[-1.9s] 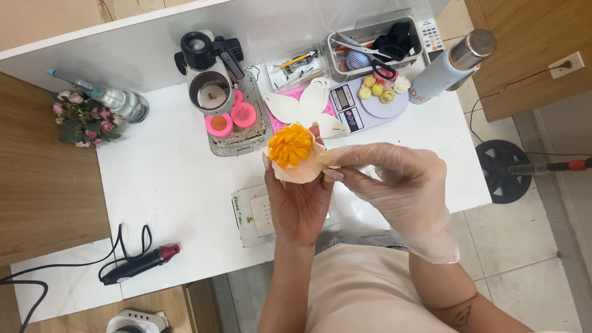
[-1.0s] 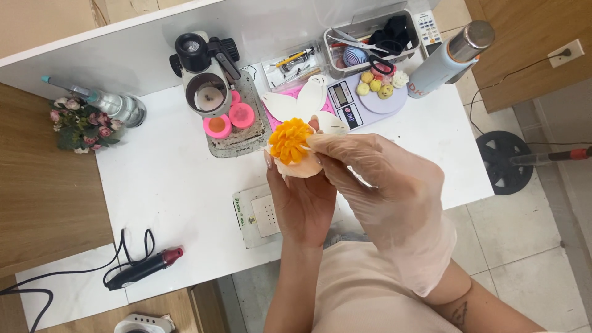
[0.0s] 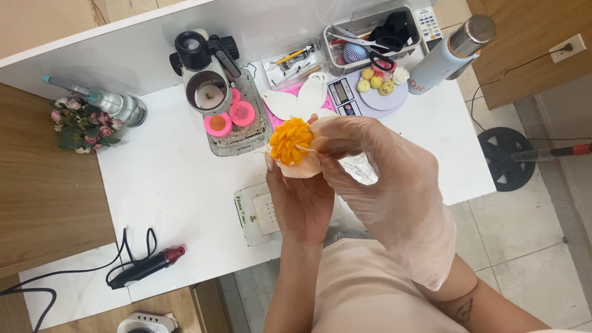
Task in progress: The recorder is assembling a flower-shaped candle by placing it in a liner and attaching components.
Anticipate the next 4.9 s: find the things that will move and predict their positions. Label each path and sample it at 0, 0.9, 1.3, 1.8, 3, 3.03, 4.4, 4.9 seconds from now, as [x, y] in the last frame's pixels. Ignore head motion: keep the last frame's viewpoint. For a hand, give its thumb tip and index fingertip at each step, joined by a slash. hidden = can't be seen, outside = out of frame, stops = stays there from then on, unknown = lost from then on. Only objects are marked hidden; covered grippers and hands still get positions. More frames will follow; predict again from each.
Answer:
orange flower candle in pale liner: [292, 145] [298, 153] [301, 155] [300, 154] [303, 157] [303, 157] [286, 142] [281, 135]
short white wick: [305, 149] [309, 158] [313, 159] [313, 153] [315, 160] [316, 160] [333, 142] [314, 129]
left hand: [267, 157]/[291, 124] [273, 162]/[299, 136] [278, 166]/[302, 140] [278, 168]/[303, 135] [282, 170]/[307, 135] [283, 169]/[307, 134] [262, 146]/[292, 123] [259, 143]/[280, 120]
right hand: [319, 158]/[323, 125] [318, 172]/[334, 147] [316, 171]/[334, 144] [314, 162]/[344, 140] [315, 172]/[343, 152] [315, 173]/[344, 154] [345, 146]/[357, 116] [327, 137]/[335, 106]

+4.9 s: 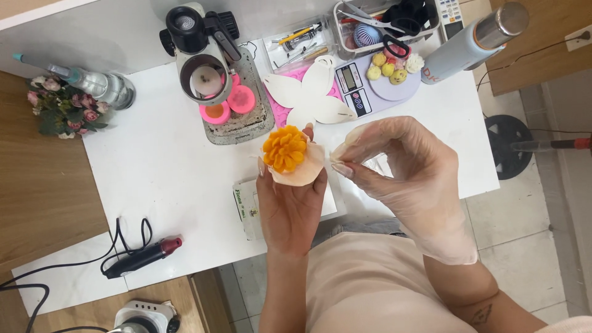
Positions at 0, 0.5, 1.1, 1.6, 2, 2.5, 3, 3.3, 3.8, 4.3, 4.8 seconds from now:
orange flower candle in pale liner: [288, 153] [234, 186] [277, 157] [309, 145] [309, 145] [312, 142] [309, 143] [307, 142] [303, 145] [288, 125] [294, 114]
short white wick: [332, 161] [297, 189] [318, 136] [311, 130] [311, 134] [313, 134] [309, 140] [310, 138] [307, 146] [293, 127] [298, 115]
wooden-handled awl: [309, 56] [309, 56] [309, 56] [309, 56] [309, 56] [309, 56] [309, 56] [309, 56] [309, 56] [309, 56] [335, 40]
left hand: [262, 164]/[285, 133] [215, 192]/[231, 170] [255, 162]/[275, 146] [288, 151]/[320, 142] [290, 151]/[323, 142] [293, 150]/[323, 141] [291, 149]/[321, 140] [288, 145]/[321, 132] [282, 149]/[311, 134] [270, 127]/[297, 113] [273, 115]/[299, 104]
right hand: [347, 170]/[360, 138] [302, 192]/[303, 183] [332, 146]/[337, 131] [319, 135]/[319, 112] [317, 139]/[314, 111] [329, 138]/[336, 113] [322, 142]/[326, 123] [325, 148]/[320, 130] [352, 90]/[353, 78] [327, 47]/[323, 47] [319, 51]/[324, 43]

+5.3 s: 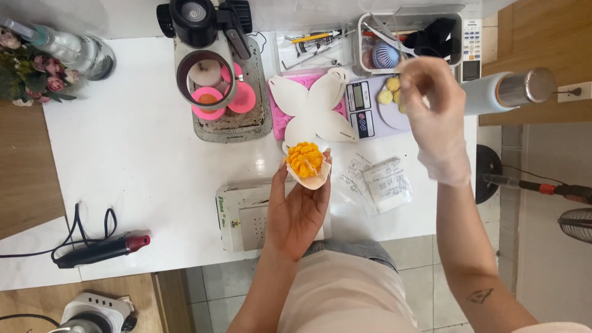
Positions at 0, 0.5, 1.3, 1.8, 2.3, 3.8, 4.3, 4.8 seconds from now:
orange flower candle in pale liner: [306, 163] [324, 190] [334, 205] [335, 205] [337, 205] [336, 199] [339, 203] [334, 198]
short white wick: [310, 166] [327, 195] [337, 210] [337, 210] [339, 211] hidden hidden hidden
wooden-handled awl: [403, 67] [410, 266] [383, 268] [383, 269] [383, 269] [371, 267] [378, 272] [392, 264]
left hand: [282, 162]/[318, 153] [299, 192]/[335, 178] [307, 209]/[349, 191] [307, 208]/[348, 191] [307, 207]/[352, 191] [312, 205]/[354, 187] [315, 208]/[345, 186] [311, 201]/[341, 187]
right hand: [402, 85]/[401, 78] [412, 276]/[401, 246] [366, 279]/[370, 259] [366, 281]/[369, 261] [364, 282]/[370, 262] [353, 272]/[354, 245] [361, 285]/[361, 239] [383, 285]/[370, 234]

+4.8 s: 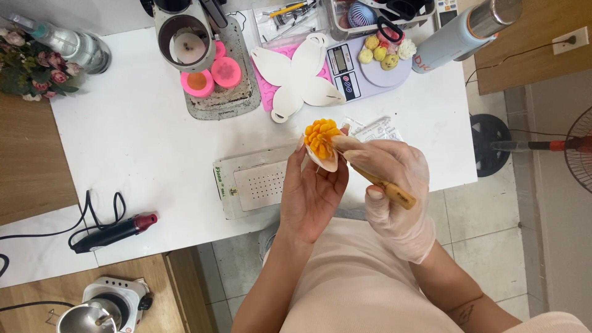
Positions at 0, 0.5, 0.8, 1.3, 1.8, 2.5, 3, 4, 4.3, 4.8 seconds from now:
wooden-handled awl: [376, 179] [382, 180] [383, 180] [385, 180] [386, 181] [385, 178] [382, 173] [392, 175] [389, 174] [379, 179]
right hand: [363, 187]/[352, 155] [369, 189]/[360, 159] [371, 185]/[362, 157] [375, 188]/[363, 159] [375, 189]/[364, 161] [372, 182]/[360, 156] [365, 177]/[360, 155] [382, 183]/[368, 153] [378, 182]/[368, 154] [364, 177]/[361, 155]

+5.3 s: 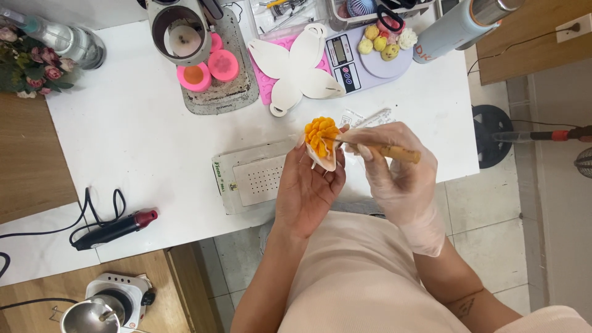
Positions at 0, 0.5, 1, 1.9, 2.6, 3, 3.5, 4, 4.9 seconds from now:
orange flower candle in pale liner: [321, 139] [308, 140] [344, 169] [307, 141] [316, 147] stops
wooden-handled awl: [375, 148] [374, 163] [391, 169] [377, 163] [393, 168] [396, 161] [389, 171] [418, 175] [354, 197]
left hand: [299, 144]/[325, 133] [300, 149]/[299, 117] [361, 203]/[315, 143] [287, 146]/[318, 129] [293, 149]/[328, 132] [294, 148]/[329, 131] [298, 147]/[328, 129] [291, 147]/[324, 129] [295, 152]/[319, 127]
right hand: [360, 144]/[357, 131] [367, 172]/[373, 152] [380, 177]/[378, 168] [359, 167]/[364, 153] [366, 168]/[372, 156] [374, 163]/[381, 152] [366, 162]/[372, 158] [371, 167]/[379, 162] [330, 191]/[337, 156]

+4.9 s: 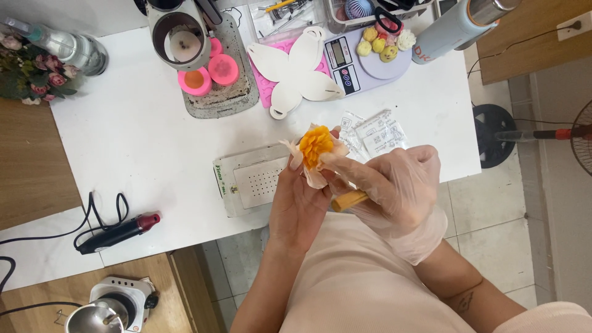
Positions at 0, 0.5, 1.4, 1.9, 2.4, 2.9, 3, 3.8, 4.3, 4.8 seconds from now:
orange flower candle in pale liner: [316, 150] [317, 152] [319, 155] [319, 155] [316, 152] [317, 154] [318, 155] [320, 156] [315, 155] [337, 163]
wooden-handled awl: [352, 198] [361, 193] [360, 179] [357, 185] [349, 194] [351, 204] [350, 203] [350, 203] [353, 202] [398, 195]
left hand: [293, 154]/[317, 130] [293, 156]/[317, 130] [299, 162]/[309, 132] [295, 162]/[311, 132] [294, 159]/[314, 131] [294, 158]/[318, 134] [294, 158]/[319, 135] [303, 165]/[312, 135] [292, 159]/[320, 139] [347, 192]/[286, 147]
right hand: [327, 192]/[333, 157] [337, 172]/[341, 150] [338, 171]/[340, 149] [339, 176]/[340, 149] [331, 173]/[337, 146] [329, 170]/[337, 147] [330, 170]/[337, 150] [335, 171]/[344, 143] [332, 171]/[337, 149] [362, 183]/[364, 158]

